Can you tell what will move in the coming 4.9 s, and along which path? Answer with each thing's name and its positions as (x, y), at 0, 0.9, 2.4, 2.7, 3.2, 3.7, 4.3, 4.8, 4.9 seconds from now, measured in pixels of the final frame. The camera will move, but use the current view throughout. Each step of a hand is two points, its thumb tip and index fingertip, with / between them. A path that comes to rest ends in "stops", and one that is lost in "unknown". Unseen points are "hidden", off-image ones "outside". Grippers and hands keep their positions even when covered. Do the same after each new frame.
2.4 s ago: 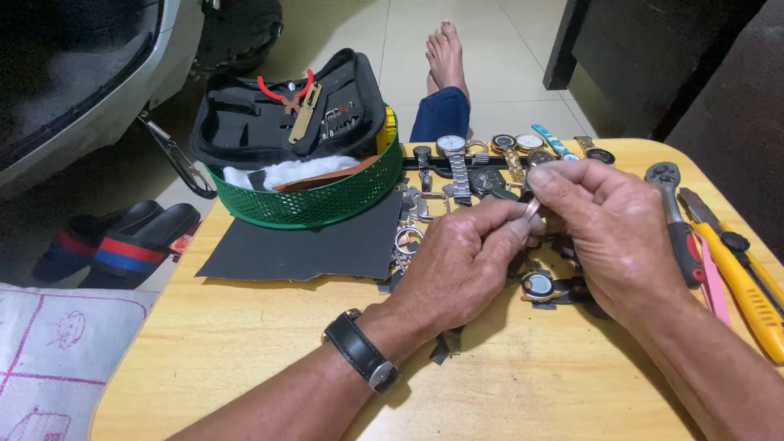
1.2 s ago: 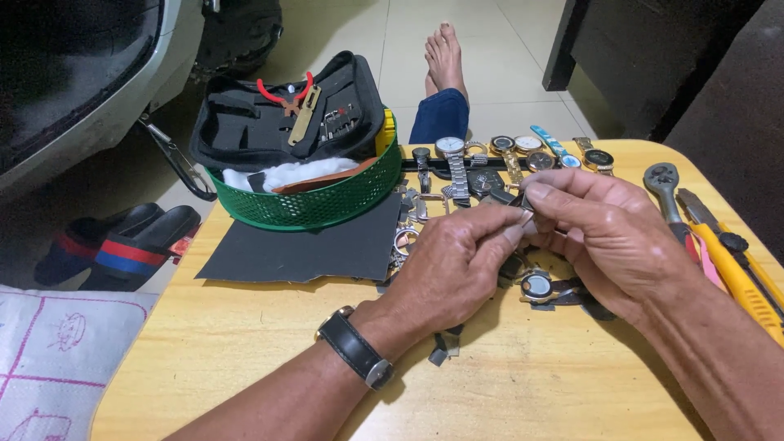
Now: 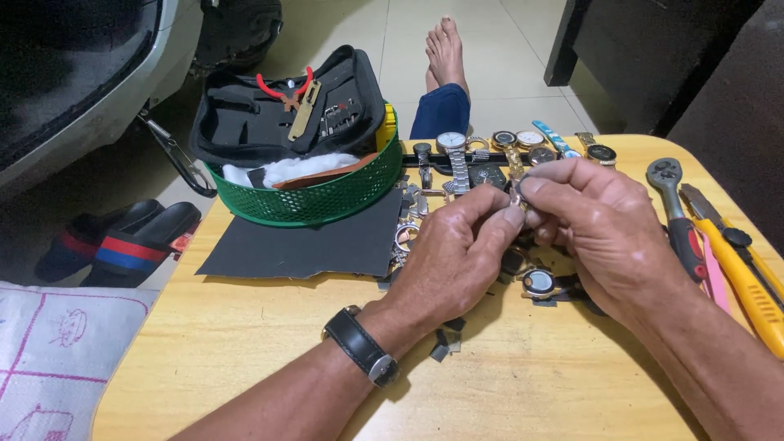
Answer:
rose-gold metal watch case: (519, 203) (526, 207) (528, 211) (529, 198) (526, 205) (525, 207) (511, 200) (501, 199) (501, 199)
small piece of dark sandpaper: (517, 187) (521, 185) (524, 188) (542, 172) (527, 188) (526, 190) (517, 191) (518, 201) (520, 200)
left hand: (514, 215)/(519, 232) (523, 221)/(529, 234) (518, 221)/(528, 232) (519, 217)/(528, 231) (520, 213)/(531, 231) (517, 215)/(525, 235) (506, 206)/(507, 232) (511, 231)/(520, 234) (510, 230)/(519, 222)
right hand: (532, 190)/(526, 179) (540, 185)/(522, 171) (542, 188)/(530, 168) (559, 174)/(543, 157) (542, 183)/(532, 173) (539, 188)/(534, 177) (534, 193)/(524, 172) (529, 201)/(527, 194) (531, 199)/(526, 193)

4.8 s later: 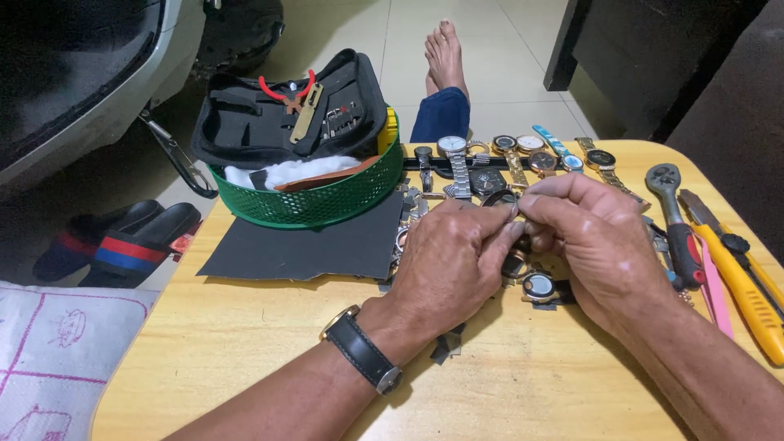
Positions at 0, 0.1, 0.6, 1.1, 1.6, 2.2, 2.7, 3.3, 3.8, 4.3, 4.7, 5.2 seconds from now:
rose-gold metal watch case: (501, 202) (501, 201) (500, 203) (505, 206) (509, 205) (520, 213) (509, 199) (520, 207) (520, 205) (520, 206) (521, 211) (514, 210)
small piece of dark sandpaper: (518, 203) (520, 203) (524, 198) (525, 201) (526, 203) (526, 201) (523, 193) (533, 190) (534, 190) (527, 194) (524, 195) (516, 203)
left hand: (511, 234)/(519, 237) (510, 233)/(519, 225) (519, 230)/(515, 237) (517, 233)/(511, 244) (527, 241)/(532, 254) (521, 214)/(531, 233) (503, 207)/(517, 219) (508, 216)/(526, 203) (507, 219)/(523, 206) (510, 213)/(526, 220) (510, 223)/(531, 209) (505, 217)/(525, 221)
right hand: (528, 204)/(527, 197) (531, 202)/(526, 196) (544, 196)/(544, 185) (539, 195)/(543, 187) (540, 200)/(539, 188) (540, 200)/(540, 186) (538, 191)/(536, 181) (546, 186)/(543, 173) (547, 186)/(548, 173) (540, 194)/(535, 183) (543, 195)/(538, 182) (529, 202)/(528, 188)

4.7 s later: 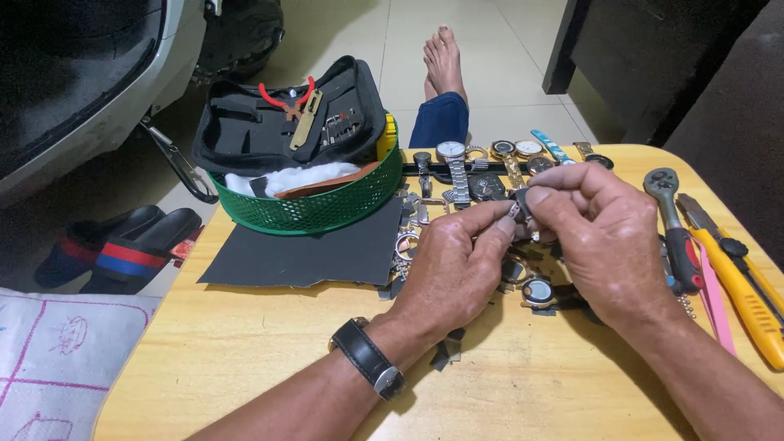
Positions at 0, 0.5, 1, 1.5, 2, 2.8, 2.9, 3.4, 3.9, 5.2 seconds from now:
left hand: (508, 228)/(529, 214) (503, 222)/(523, 226) (508, 224)/(527, 214) (515, 222)/(531, 227) (507, 224)/(525, 229) (508, 223)/(528, 219) (505, 222)/(525, 219) (501, 222)/(522, 216) (504, 223)/(530, 216) (504, 221)/(523, 220)

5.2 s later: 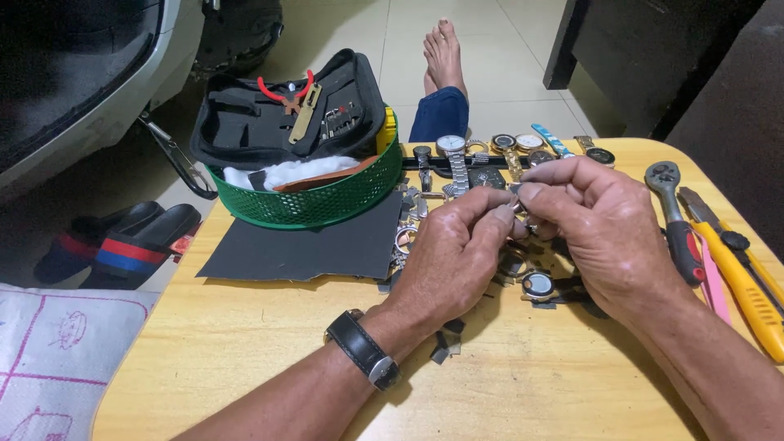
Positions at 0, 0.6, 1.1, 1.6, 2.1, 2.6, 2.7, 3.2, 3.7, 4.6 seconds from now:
right hand: (531, 198)/(525, 177) (534, 198)/(539, 165) (536, 199)/(538, 164) (535, 201)/(541, 166) (540, 196)/(545, 164) (546, 190)/(560, 154) (539, 198)/(550, 162) (543, 195)/(556, 157) (534, 200)/(542, 165) (546, 194)/(557, 162)

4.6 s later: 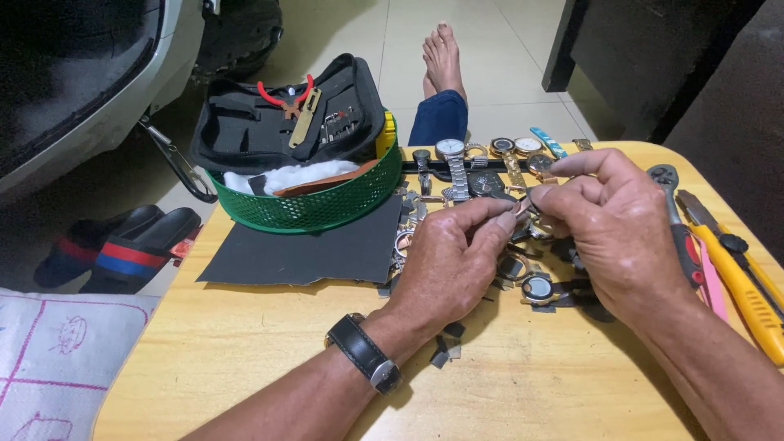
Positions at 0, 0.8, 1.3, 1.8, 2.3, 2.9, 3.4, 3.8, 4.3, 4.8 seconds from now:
left hand: (506, 223)/(522, 214) (506, 211)/(520, 229) (510, 223)/(529, 229) (506, 217)/(525, 220) (510, 219)/(534, 222) (513, 206)/(501, 245) (497, 209)/(512, 235) (500, 214)/(521, 222) (503, 218)/(526, 218) (508, 224)/(531, 215)
right hand: (544, 196)/(555, 165) (543, 192)/(541, 170) (537, 201)/(540, 170) (533, 201)/(537, 172) (544, 189)/(546, 166) (528, 199)/(519, 189) (534, 194)/(532, 179) (530, 199)/(531, 172) stops

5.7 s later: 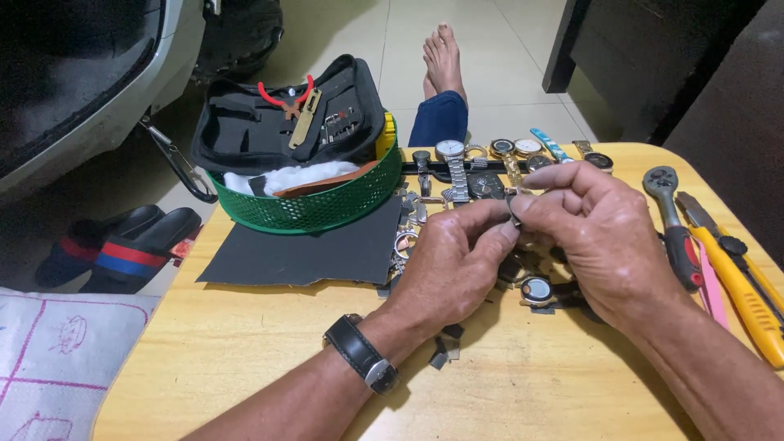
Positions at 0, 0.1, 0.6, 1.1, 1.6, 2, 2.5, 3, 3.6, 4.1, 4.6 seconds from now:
small piece of dark sandpaper: (511, 203) (520, 196) (518, 197) (511, 211) (518, 200) (510, 211) (520, 197) (512, 209) (514, 207) (520, 198) (526, 191)
right hand: (525, 208)/(526, 176) (537, 199)/(542, 170) (533, 201)/(538, 173) (529, 214)/(537, 176) (533, 203)/(543, 169) (524, 214)/(532, 177) (533, 200)/(540, 172) (527, 213)/(531, 177) (529, 210)/(532, 175) (535, 202)/(540, 174) (541, 193)/(545, 165)

